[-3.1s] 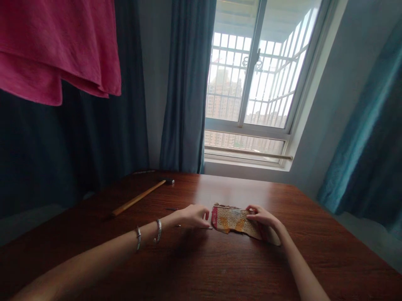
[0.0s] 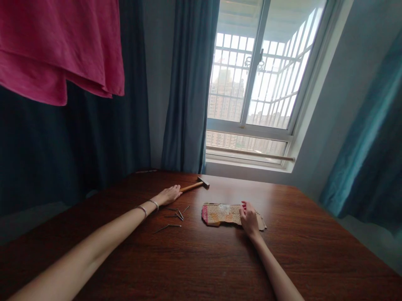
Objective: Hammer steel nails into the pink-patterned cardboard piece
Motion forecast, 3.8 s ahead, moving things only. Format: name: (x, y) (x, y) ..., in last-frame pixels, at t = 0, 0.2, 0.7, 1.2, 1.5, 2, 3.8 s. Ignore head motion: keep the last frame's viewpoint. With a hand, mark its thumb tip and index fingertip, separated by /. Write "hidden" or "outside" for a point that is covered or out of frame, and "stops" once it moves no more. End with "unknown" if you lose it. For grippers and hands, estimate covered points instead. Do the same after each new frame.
steel nail: (175, 226) (175, 226) (175, 226) (176, 225) hidden hidden (224, 206)
left hand: (182, 193)/(180, 192) (181, 193)/(179, 192) (170, 212)/(168, 213) (165, 224)/(165, 225) (207, 202)/(207, 202) (220, 204)/(220, 205) (223, 207)/(225, 207)
right hand: (243, 208)/(242, 202) (242, 208)/(241, 203) (241, 208)/(240, 205) (240, 210)/(239, 206) (240, 210)/(239, 208) (240, 211)/(238, 208) (170, 193)/(173, 192)

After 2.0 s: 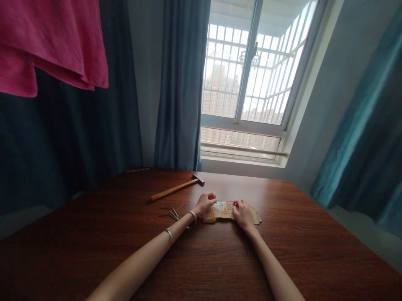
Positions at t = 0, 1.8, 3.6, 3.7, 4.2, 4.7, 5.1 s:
wooden-handled hammer: (176, 189) (177, 189) (219, 182) (225, 189) (240, 210) (240, 222) (238, 224)
right hand: (236, 206)/(234, 204) (164, 192)/(167, 190) (222, 191)/(219, 184) (230, 200)/(226, 192) (240, 210)/(239, 220) (246, 230)/(241, 241) (240, 227)/(235, 240)

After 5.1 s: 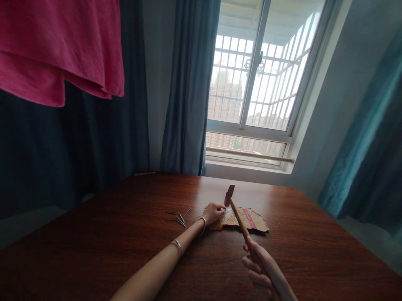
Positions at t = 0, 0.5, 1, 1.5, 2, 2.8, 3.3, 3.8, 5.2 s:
wooden-handled hammer: (246, 232) (246, 230) (245, 231) (248, 228) (246, 230) (244, 229) (245, 229) (244, 230) (277, 231)
right hand: (248, 236)/(244, 249) (249, 235)/(245, 247) (249, 236)/(246, 247) (251, 233)/(248, 243) (248, 230)/(245, 243) (246, 230)/(244, 242) (246, 230)/(244, 242) (247, 232)/(243, 243) (278, 234)/(280, 247)

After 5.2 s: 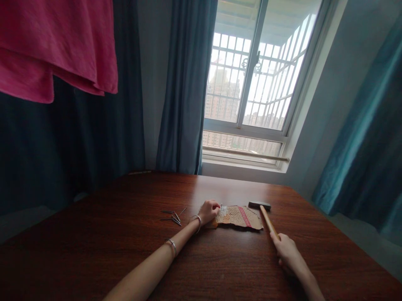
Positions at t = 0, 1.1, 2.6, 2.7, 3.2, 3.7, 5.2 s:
steel nail: (183, 212) (183, 212) hidden hidden (217, 208) (225, 205) (223, 207)
left hand: (218, 208)/(221, 210) (210, 198)/(213, 200) (179, 214)/(181, 212) (183, 212)/(184, 211) (217, 209)/(216, 211) (212, 202)/(213, 203) (223, 205)/(225, 202)
right hand: (272, 232)/(273, 244) (227, 223)/(227, 208) (236, 209)/(233, 210) (236, 208)/(234, 210) (222, 209)/(219, 209) (227, 203)/(224, 205) (225, 206)/(221, 206)

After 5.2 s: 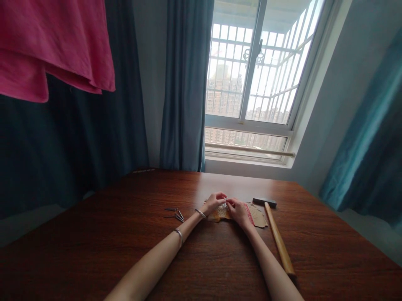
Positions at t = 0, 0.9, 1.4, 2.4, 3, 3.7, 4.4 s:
wooden-handled hammer: (274, 228) (274, 228) (273, 228) (252, 219) (251, 220) stops
right hand: (228, 202)/(224, 202) (231, 203)/(228, 201) (272, 224)/(277, 224) (250, 213)/(246, 214) (248, 215)/(242, 215) stops

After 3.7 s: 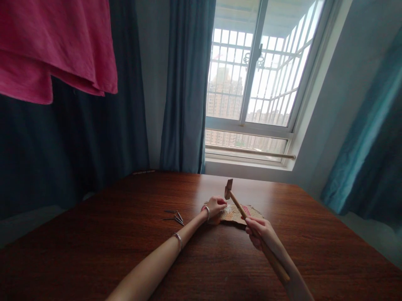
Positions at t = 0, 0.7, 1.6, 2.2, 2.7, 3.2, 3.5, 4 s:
wooden-handled hammer: (249, 223) (248, 224) (248, 223) (255, 221) (272, 225) (270, 226) stops
left hand: (227, 205)/(227, 206) (226, 205)/(226, 206) (227, 206)/(226, 207) (226, 205)/(226, 206) (227, 201)/(227, 195) (226, 200)/(226, 194) (222, 195)/(225, 192) (212, 185)/(216, 189)
right hand: (246, 219)/(241, 220) (246, 218)/(242, 220) (246, 218)/(241, 219) (252, 217)/(251, 222) (270, 223)/(267, 225) (269, 224)/(267, 224) (268, 226)/(271, 224) (268, 227)/(270, 228)

